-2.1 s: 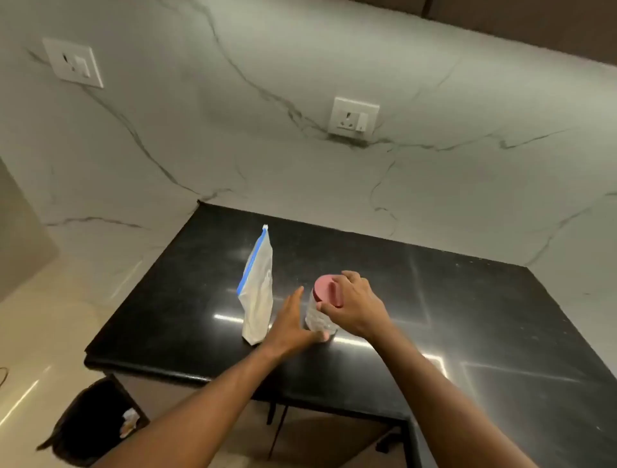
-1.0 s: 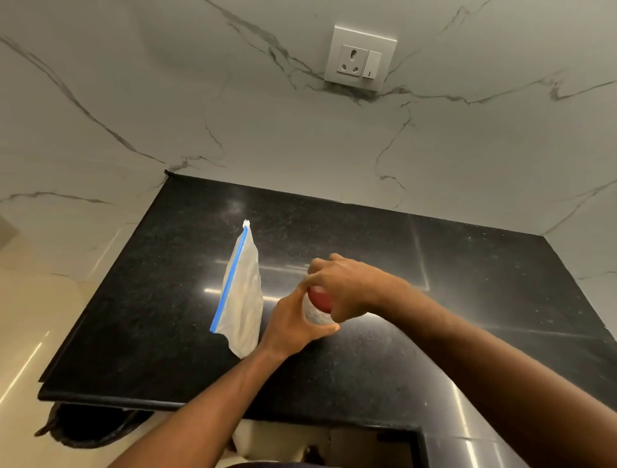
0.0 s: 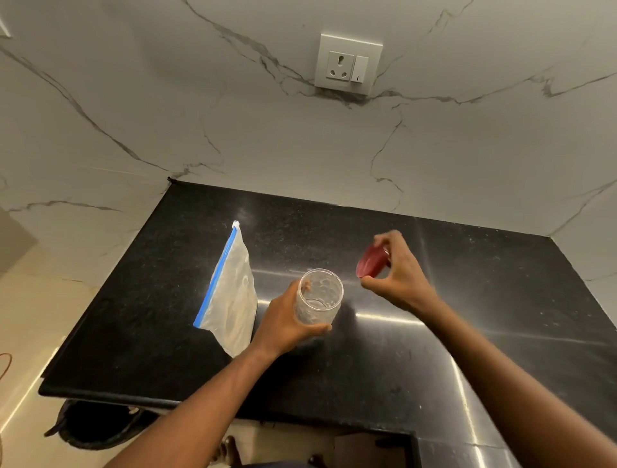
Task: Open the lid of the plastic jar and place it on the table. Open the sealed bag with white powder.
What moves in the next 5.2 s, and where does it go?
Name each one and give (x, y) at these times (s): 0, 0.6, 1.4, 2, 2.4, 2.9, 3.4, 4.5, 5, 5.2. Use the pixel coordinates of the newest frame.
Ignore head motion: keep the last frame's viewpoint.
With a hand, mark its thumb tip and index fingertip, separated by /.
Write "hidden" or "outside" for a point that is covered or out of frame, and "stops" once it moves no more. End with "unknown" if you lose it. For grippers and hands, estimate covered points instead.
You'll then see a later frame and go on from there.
red plastic jar lid: (372, 262) (364, 291) hidden hidden hidden (356, 292) stops
clear bag with blue zip seal: (228, 292) (228, 292) (229, 296) (227, 300) (232, 293) (241, 272) (239, 280) stops
left hand: (333, 329)/(313, 283) (338, 327)/(298, 267) (240, 227)/(232, 220) (238, 230)/(236, 226) (229, 231)/(225, 234) (203, 263)/(199, 263) (223, 238)/(230, 243) (237, 250)/(242, 248) (239, 238)/(243, 244) (238, 243)/(241, 248)
right hand: (360, 281)/(373, 247) (355, 294)/(368, 272) (235, 233)/(225, 227) (239, 230)/(238, 230) (247, 220)/(246, 224) (267, 206)/(263, 209) (242, 220)/(245, 235) (251, 240)/(245, 244) (247, 239)/(237, 248) (247, 237)/(238, 250)

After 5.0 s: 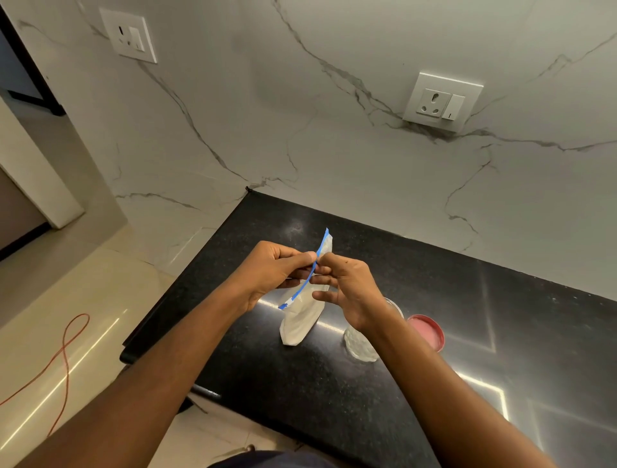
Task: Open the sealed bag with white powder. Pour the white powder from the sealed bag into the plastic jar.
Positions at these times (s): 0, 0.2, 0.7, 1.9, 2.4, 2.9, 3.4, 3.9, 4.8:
clear bag with blue zip seal: (305, 297) (304, 296) (304, 298) (303, 290) (305, 292) (299, 305) (369, 247) (496, 307) (459, 315)
left hand: (312, 255)/(314, 262) (310, 260)/(313, 266) (314, 263)/(314, 271) (325, 236)/(318, 238) (315, 246)/(320, 232) (334, 291)/(337, 271) (434, 189)/(424, 174) (501, 241)/(489, 238) (401, 258)/(397, 261)
right hand: (319, 258)/(309, 265) (319, 256)/(309, 267) (321, 249)/(315, 263) (348, 268)/(347, 254) (309, 338)/(311, 325) (319, 313)/(314, 314) (405, 283)/(402, 281) (580, 329)/(565, 318) (528, 297)/(513, 290)

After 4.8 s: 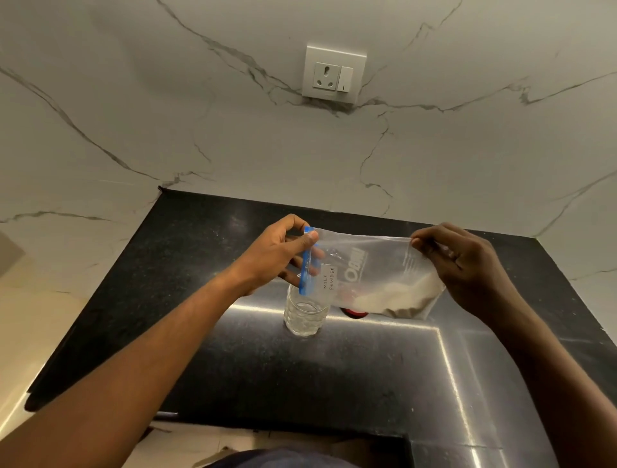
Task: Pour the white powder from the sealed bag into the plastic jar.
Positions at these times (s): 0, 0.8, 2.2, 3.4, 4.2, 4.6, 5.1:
clear bag with blue zip seal: (371, 273) (362, 273) (351, 268) (351, 273) (338, 262) (335, 257) (332, 255)
left hand: (314, 231)/(312, 235) (298, 238)/(297, 239) (295, 240)/(294, 241) (352, 244)/(362, 240) (289, 272)/(287, 258) (292, 273)/(288, 250) (292, 277)/(289, 253)
right hand: (421, 245)/(410, 241) (381, 226)/(375, 225) (356, 222)/(363, 219) (372, 269)/(383, 246) (378, 237)/(380, 243) (364, 225)/(380, 234) (357, 214)/(375, 223)

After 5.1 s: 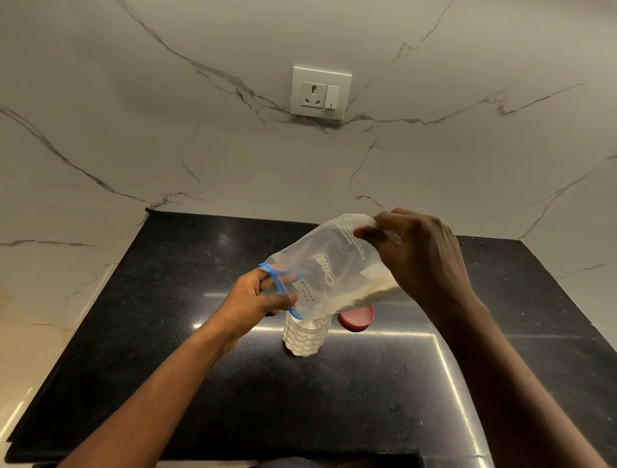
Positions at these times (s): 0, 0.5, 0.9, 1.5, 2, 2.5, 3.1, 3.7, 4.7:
clear bag with blue zip seal: (332, 270) (332, 270) (330, 269) (334, 271) (338, 286) (328, 269) (319, 261) (317, 261) (310, 261)
left hand: (291, 294)/(287, 270) (294, 301)/(290, 275) (293, 300)/(290, 278) (291, 304)/(290, 286) (290, 308)/(293, 288) (289, 309)/(284, 287) (285, 313)/(281, 295) (283, 312)/(278, 294) (284, 317)/(277, 298)
right hand: (357, 228)/(373, 236) (365, 223)/(376, 234) (361, 227)/(374, 228) (375, 239)/(367, 237) (377, 293)/(378, 273) (384, 265)/(379, 267) (369, 258)/(370, 247) (372, 252)/(379, 228) (332, 298)/(332, 276)

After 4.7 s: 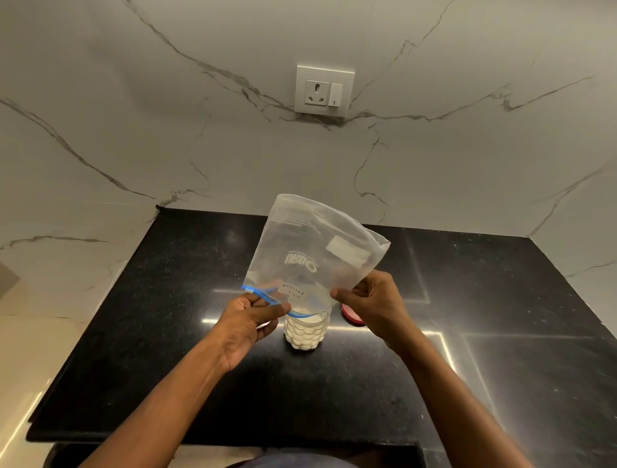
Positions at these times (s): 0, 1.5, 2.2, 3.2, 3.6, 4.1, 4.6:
clear bag with blue zip seal: (312, 256) (316, 252) (317, 259) (323, 266) (323, 266) (306, 246) (314, 255)
left hand: (286, 309)/(280, 291) (288, 307)/(282, 290) (288, 314)/(282, 298) (293, 299)/(289, 295) (290, 299)/(286, 294) stops
right hand: (333, 291)/(333, 270) (374, 243)/(377, 231) (347, 239)/(357, 198) (347, 234)/(357, 231) (344, 238)/(353, 215) (355, 269)/(357, 255) (355, 271)/(354, 267)

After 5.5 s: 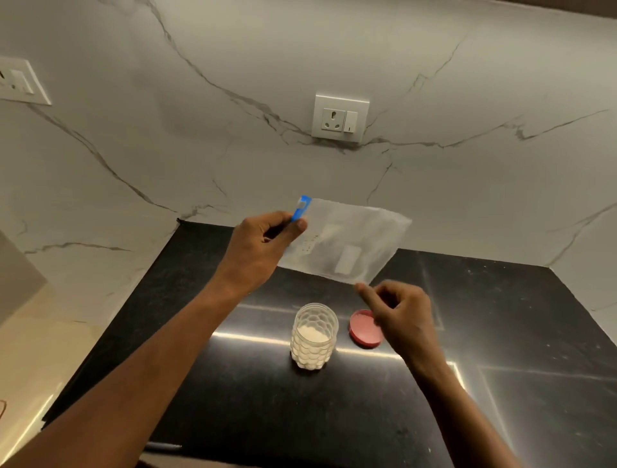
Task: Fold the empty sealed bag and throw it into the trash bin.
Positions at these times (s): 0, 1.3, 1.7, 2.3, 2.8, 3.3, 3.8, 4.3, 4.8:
clear bag with blue zip seal: (342, 241) (287, 272) (281, 269) (238, 281) (226, 301) (215, 290) (210, 281) (197, 281) (173, 293)
left hand: (304, 224)/(305, 226) (265, 238)/(263, 232) (243, 236)/(242, 231) (218, 266)/(214, 275) (207, 299)/(207, 293) (170, 264)/(193, 276) (188, 279)/(191, 268) (203, 285)/(184, 272) (175, 299)/(182, 284)
right hand: (357, 287)/(364, 303) (333, 227)/(330, 228) (336, 221)/(328, 223) (282, 262)/(290, 248) (256, 288)/(268, 272) (255, 267)/(244, 271) (218, 266)/(226, 266) (210, 288)/(211, 272) (159, 318)/(169, 288)

